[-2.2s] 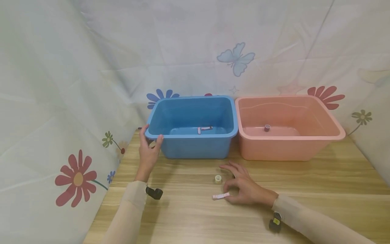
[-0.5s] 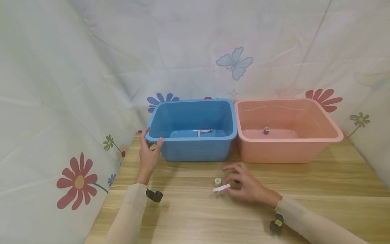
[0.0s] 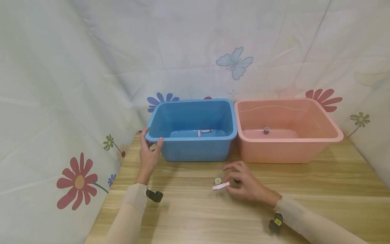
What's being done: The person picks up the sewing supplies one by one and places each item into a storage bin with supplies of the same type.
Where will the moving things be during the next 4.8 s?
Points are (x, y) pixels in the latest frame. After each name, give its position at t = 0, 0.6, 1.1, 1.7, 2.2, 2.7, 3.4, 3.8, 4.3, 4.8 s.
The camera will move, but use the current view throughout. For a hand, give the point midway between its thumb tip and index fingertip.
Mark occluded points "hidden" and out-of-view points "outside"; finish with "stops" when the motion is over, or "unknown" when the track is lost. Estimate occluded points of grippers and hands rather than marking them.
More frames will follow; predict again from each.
pink tailor's chalk stick with white label: (221, 186) (221, 182) (220, 180) (220, 178) (221, 177) (221, 175) (223, 172) (222, 172) (222, 170) (221, 168)
right hand: (221, 184) (220, 180) (220, 178) (220, 176) (221, 175) (221, 174) (222, 170) (222, 170) (222, 169) (221, 166)

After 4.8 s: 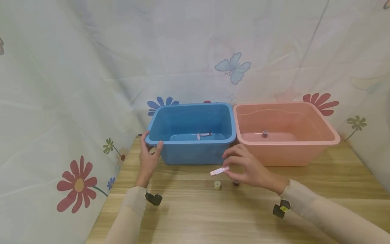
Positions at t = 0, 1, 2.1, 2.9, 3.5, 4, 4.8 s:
pink tailor's chalk stick with white label: (220, 170) (219, 164) (219, 156) (217, 146) (215, 137) (213, 130) (211, 122)
right hand: (220, 169) (220, 163) (219, 154) (218, 146) (216, 136) (214, 130) (211, 123)

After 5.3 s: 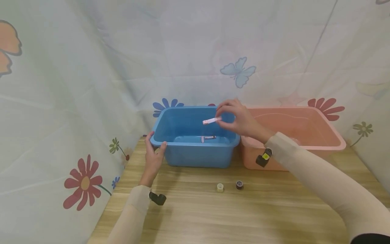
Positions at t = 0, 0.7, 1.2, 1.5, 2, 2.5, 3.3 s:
pink tailor's chalk stick with white label: (212, 121) (209, 115) (206, 114) (205, 113) (205, 110) (203, 109) (201, 107)
right hand: (213, 121) (208, 115) (206, 114) (205, 112) (204, 111) (202, 109) (199, 108)

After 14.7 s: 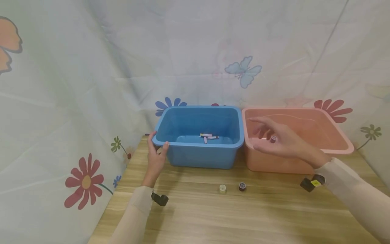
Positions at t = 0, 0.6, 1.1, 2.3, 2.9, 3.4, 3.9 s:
right hand: (246, 134) (251, 140) (252, 148) (252, 165) (247, 173) (244, 176) (245, 177)

